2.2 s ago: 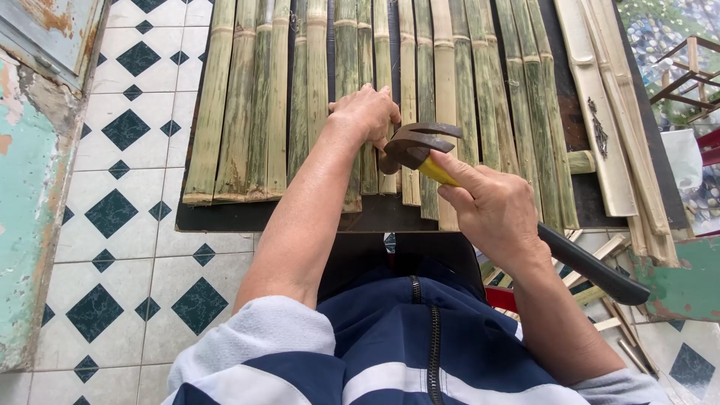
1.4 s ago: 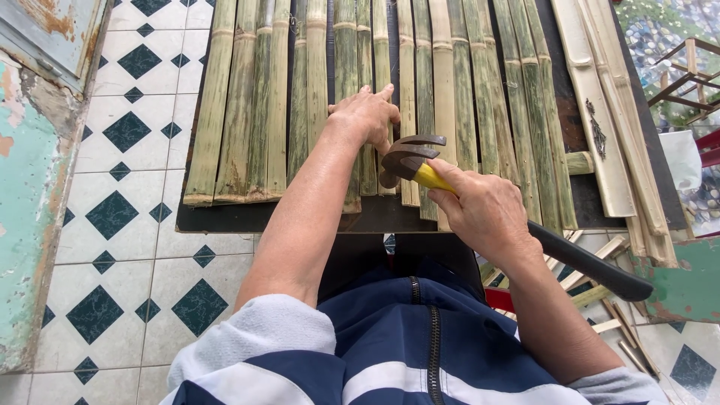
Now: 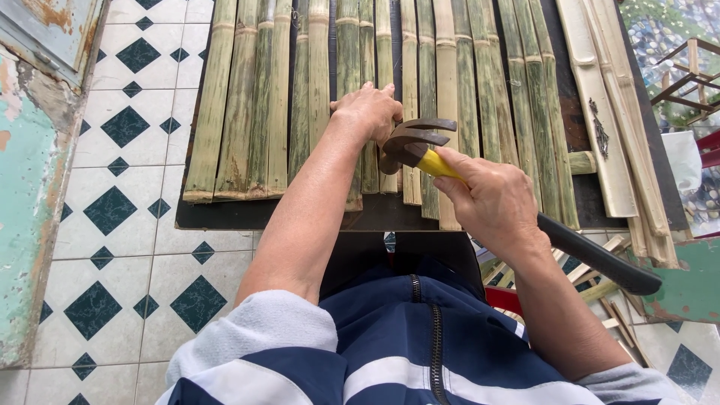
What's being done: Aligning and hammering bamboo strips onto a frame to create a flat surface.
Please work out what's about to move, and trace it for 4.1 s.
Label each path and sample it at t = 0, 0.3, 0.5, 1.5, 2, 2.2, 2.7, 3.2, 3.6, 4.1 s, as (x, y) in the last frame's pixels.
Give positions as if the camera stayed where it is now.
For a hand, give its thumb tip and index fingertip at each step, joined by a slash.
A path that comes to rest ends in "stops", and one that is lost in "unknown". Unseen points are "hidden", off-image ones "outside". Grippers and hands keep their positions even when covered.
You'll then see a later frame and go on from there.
left hand: (378, 148)/(400, 122) (377, 146)/(400, 122) (380, 148)/(401, 123) (401, 130)/(396, 118) (407, 128)/(394, 121) (404, 129)/(394, 122) (398, 128)/(397, 111) stops

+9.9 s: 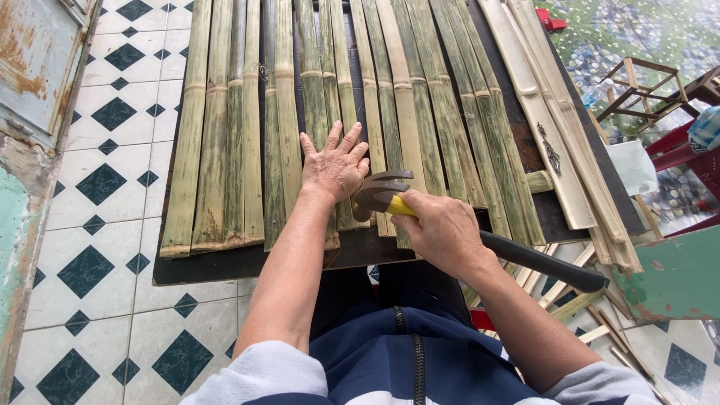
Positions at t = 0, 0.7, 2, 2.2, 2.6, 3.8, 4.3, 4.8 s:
claw hammer with yellow and black handle: (399, 206) (397, 207) (399, 202) (403, 200) (396, 200) (391, 197) (398, 189) (395, 194)
right hand: (394, 218)/(400, 204) (390, 217)/(392, 201) (391, 214)/(397, 202) (394, 210)/(400, 194) (390, 211)/(395, 195) (385, 207)/(397, 198) (386, 197)/(405, 196) (384, 201)/(404, 203)

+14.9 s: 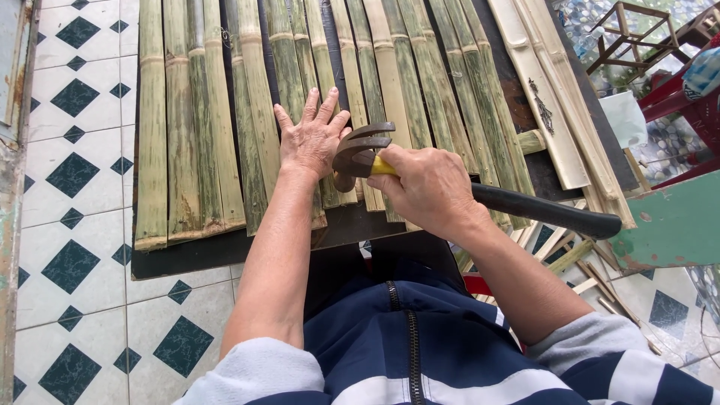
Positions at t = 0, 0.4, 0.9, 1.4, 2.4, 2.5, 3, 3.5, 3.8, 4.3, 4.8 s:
claw hammer with yellow and black handle: (381, 166) (377, 173) (382, 169) (382, 170) (384, 172) (387, 169) (384, 174) (397, 161) (375, 171) stops
right hand: (373, 179)/(384, 169) (371, 186)/(383, 177) (373, 182)/(387, 172) (374, 182)/(388, 176) (376, 184)/(386, 173) (378, 180)/(388, 169) (378, 186)/(390, 178) (384, 172)/(401, 163) (368, 179)/(389, 175) stops

